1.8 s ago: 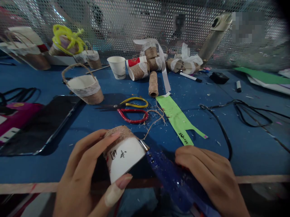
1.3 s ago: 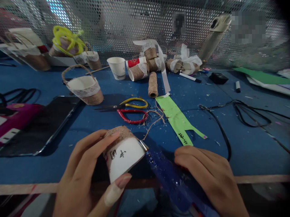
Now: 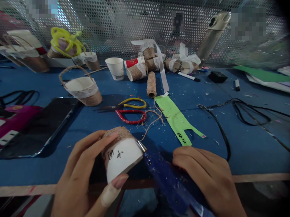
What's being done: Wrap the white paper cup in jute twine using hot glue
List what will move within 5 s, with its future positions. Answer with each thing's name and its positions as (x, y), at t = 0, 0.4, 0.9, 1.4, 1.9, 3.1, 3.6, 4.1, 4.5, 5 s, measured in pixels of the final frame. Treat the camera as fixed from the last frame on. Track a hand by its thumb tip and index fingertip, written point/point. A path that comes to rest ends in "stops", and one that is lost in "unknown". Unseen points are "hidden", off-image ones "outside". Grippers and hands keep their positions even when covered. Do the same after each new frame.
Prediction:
right hand: (174, 159)/(173, 171) (175, 161)/(175, 172) (173, 161)/(172, 173) (171, 162)/(173, 171) (171, 161)/(173, 171) (170, 165)/(170, 169) (172, 160)/(172, 172) (172, 161)/(172, 171) (173, 160)/(173, 172) (167, 165)/(169, 171)

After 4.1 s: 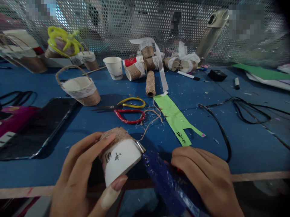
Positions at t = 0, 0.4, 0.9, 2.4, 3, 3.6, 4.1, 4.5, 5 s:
left hand: (114, 169)/(112, 134) (111, 170)/(109, 136) (112, 170)/(110, 136) (111, 171)/(107, 136) (109, 176)/(105, 141) unknown
right hand: (171, 161)/(171, 171) (172, 160)/(172, 172) (167, 165)/(169, 171) (174, 160)/(173, 171) (180, 160)/(174, 171) (176, 163)/(170, 168) (175, 162)/(169, 166) (181, 162)/(173, 170) (159, 177)/(165, 167)

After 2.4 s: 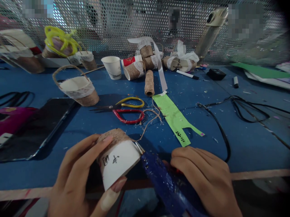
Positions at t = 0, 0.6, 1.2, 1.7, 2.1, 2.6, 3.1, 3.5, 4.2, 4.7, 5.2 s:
left hand: (110, 171)/(106, 137) (108, 177)/(103, 141) unknown
right hand: (174, 160)/(172, 171) (179, 159)/(174, 171) (175, 163)/(169, 168) (175, 161)/(168, 166) (180, 161)/(173, 170) (158, 177)/(164, 167) (174, 162)/(173, 174) (165, 169)/(167, 168) (176, 159)/(172, 172) (167, 168)/(170, 167) (164, 171)/(165, 167)

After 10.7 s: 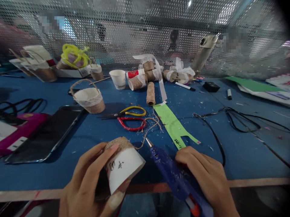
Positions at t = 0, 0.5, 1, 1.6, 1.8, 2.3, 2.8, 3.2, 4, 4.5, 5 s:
white paper cup partly wrapped in twine: (123, 163) (123, 161) (124, 161) (126, 161) (127, 160) (128, 157) (127, 157) stops
blue hot glue gun: (178, 178) (176, 177) (180, 177) (179, 176) (178, 176) (179, 174) (181, 185) (182, 186) (184, 183) (182, 187) (184, 179)
right hand: (182, 159)/(178, 172) (180, 159)/(177, 169) (168, 164)/(171, 161) (180, 163)/(176, 168) (183, 158)/(175, 168) (180, 161)/(174, 167) (179, 160)/(184, 180) (181, 159)/(184, 180) (188, 160)/(186, 177) (184, 160)/(186, 178) (184, 167)/(191, 177)

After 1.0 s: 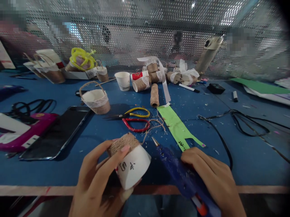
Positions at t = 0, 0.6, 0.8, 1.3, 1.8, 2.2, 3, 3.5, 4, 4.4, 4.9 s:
white paper cup partly wrapped in twine: (129, 161) (131, 161) (131, 160) (133, 157) (132, 158) (134, 158) (134, 159) (134, 159) (133, 160) (138, 169) (137, 163)
blue hot glue gun: (185, 179) (184, 178) (183, 178) (184, 177) (186, 188) (187, 188) (189, 185) (186, 190) (189, 182) (179, 167) (189, 162)
right hand: (173, 166)/(175, 163) (185, 165)/(181, 170) (188, 160)/(180, 170) (185, 163)/(178, 169) (184, 162)/(188, 183) (186, 162)/(188, 183) (193, 162)/(191, 179) (189, 162)/(191, 181) (189, 169)/(196, 180) (168, 159)/(170, 162) (170, 159)/(166, 158)

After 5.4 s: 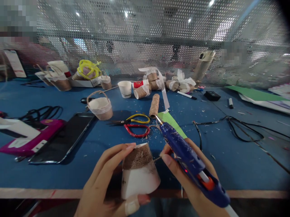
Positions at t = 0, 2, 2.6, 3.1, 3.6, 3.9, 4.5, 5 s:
white paper cup partly wrapped in twine: (139, 171) hidden (137, 166) (135, 167) (131, 165) (130, 166) (131, 168) (131, 170)
blue hot glue gun: (190, 160) (197, 160) (201, 171) (187, 178) (181, 189) (182, 189) (185, 187) (187, 184)
spool of jute twine: (155, 106) (153, 111) (154, 115) stops
right hand: (163, 151)/(165, 156) (176, 151)/(175, 151) (185, 160)/(185, 161) (179, 166)/(189, 177) (181, 166)/(189, 189) (180, 168)/(192, 189) (181, 170)/(196, 188) (180, 169)/(196, 185)

